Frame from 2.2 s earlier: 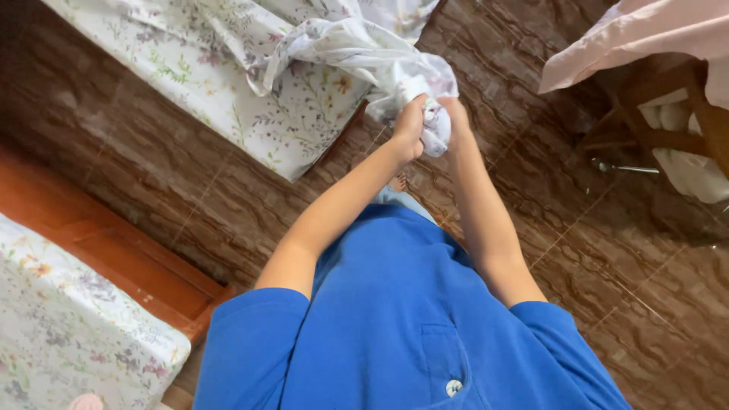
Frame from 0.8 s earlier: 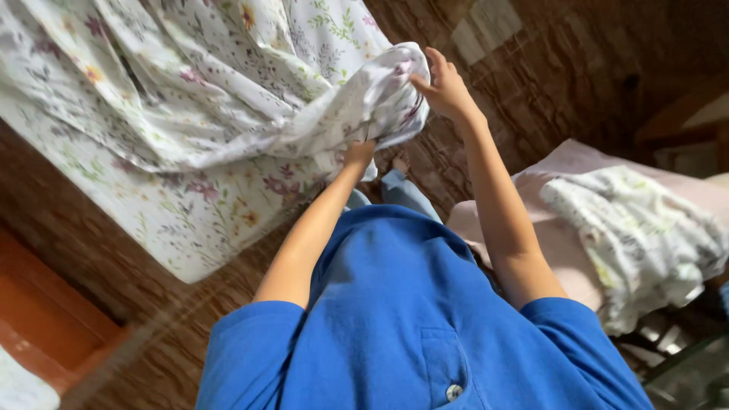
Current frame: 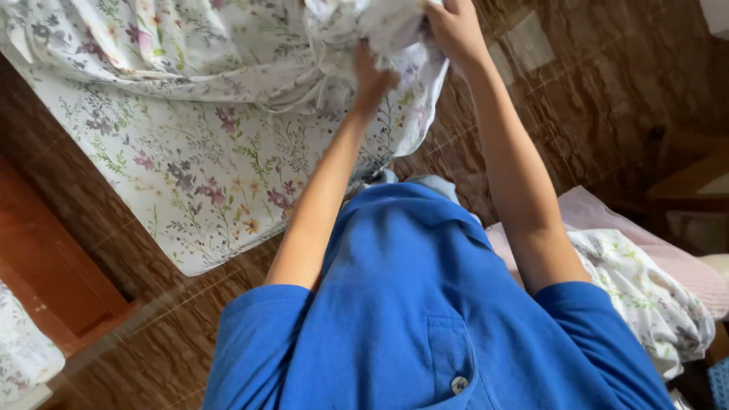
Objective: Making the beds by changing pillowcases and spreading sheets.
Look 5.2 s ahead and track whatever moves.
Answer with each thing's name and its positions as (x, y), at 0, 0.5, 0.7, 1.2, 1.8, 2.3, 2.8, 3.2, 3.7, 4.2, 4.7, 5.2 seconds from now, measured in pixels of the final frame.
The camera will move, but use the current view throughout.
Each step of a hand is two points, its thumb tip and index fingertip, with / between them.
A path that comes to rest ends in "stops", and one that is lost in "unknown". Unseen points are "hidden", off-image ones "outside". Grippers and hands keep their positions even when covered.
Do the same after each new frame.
large white floral bedsheet: (273, 51) (321, 38) (349, 15) outside outside outside outside outside outside outside outside outside
left hand: (395, 73)/(369, 37) (425, 50)/(424, 58) outside outside outside outside outside outside outside outside outside outside
right hand: (428, 8)/(423, 3) outside (482, 16)/outside outside outside outside outside outside outside outside outside outside

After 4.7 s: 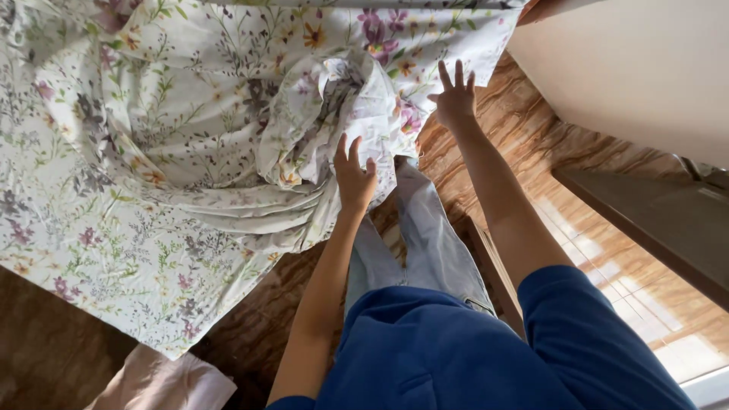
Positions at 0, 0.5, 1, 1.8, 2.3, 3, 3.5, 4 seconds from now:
large white floral bedsheet: (285, 125) (278, 132) (252, 167) (258, 217) (231, 258) (203, 406) outside outside
left hand: (370, 160)/(358, 137) (348, 186)/(335, 166) (292, 239)/(253, 212) (230, 287)/(244, 272) (215, 338)/(229, 313) outside outside outside
right hand: (440, 105)/(429, 93) (453, 77)/(447, 75) (287, 195)/(283, 186) (316, 229)/(313, 178) (271, 265)/(256, 260) outside outside outside

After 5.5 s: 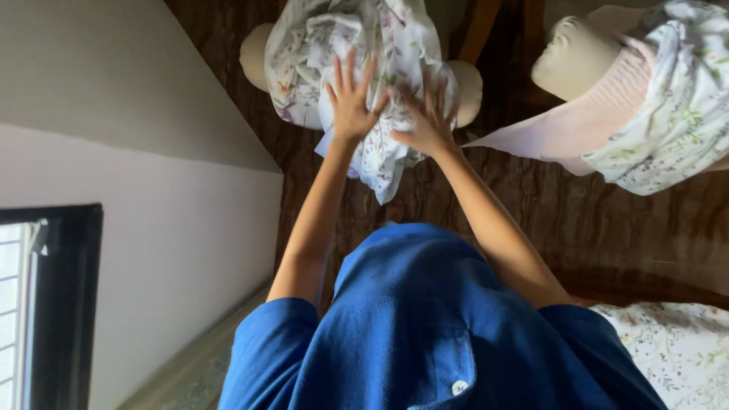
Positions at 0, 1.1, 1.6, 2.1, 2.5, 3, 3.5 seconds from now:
large white floral bedsheet: (359, 80) (325, 75) stops
smaller white floral sheet: (674, 102) (674, 102) (694, 102) (693, 58) (656, 67) (477, 51) (358, 73)
left hand: (391, 93)/(371, 57) (579, 99)/(587, 75) (701, 96)/(647, 90) outside/(725, 44) (644, 83)/(639, 77) (537, 46)/outside (409, 126)/(380, 65)
right hand: (391, 135)/(403, 79) (633, 124)/(650, 106) (722, 119)/outside (684, 84)/(681, 80) outside/(711, 29) outside (396, 109)/(398, 52)

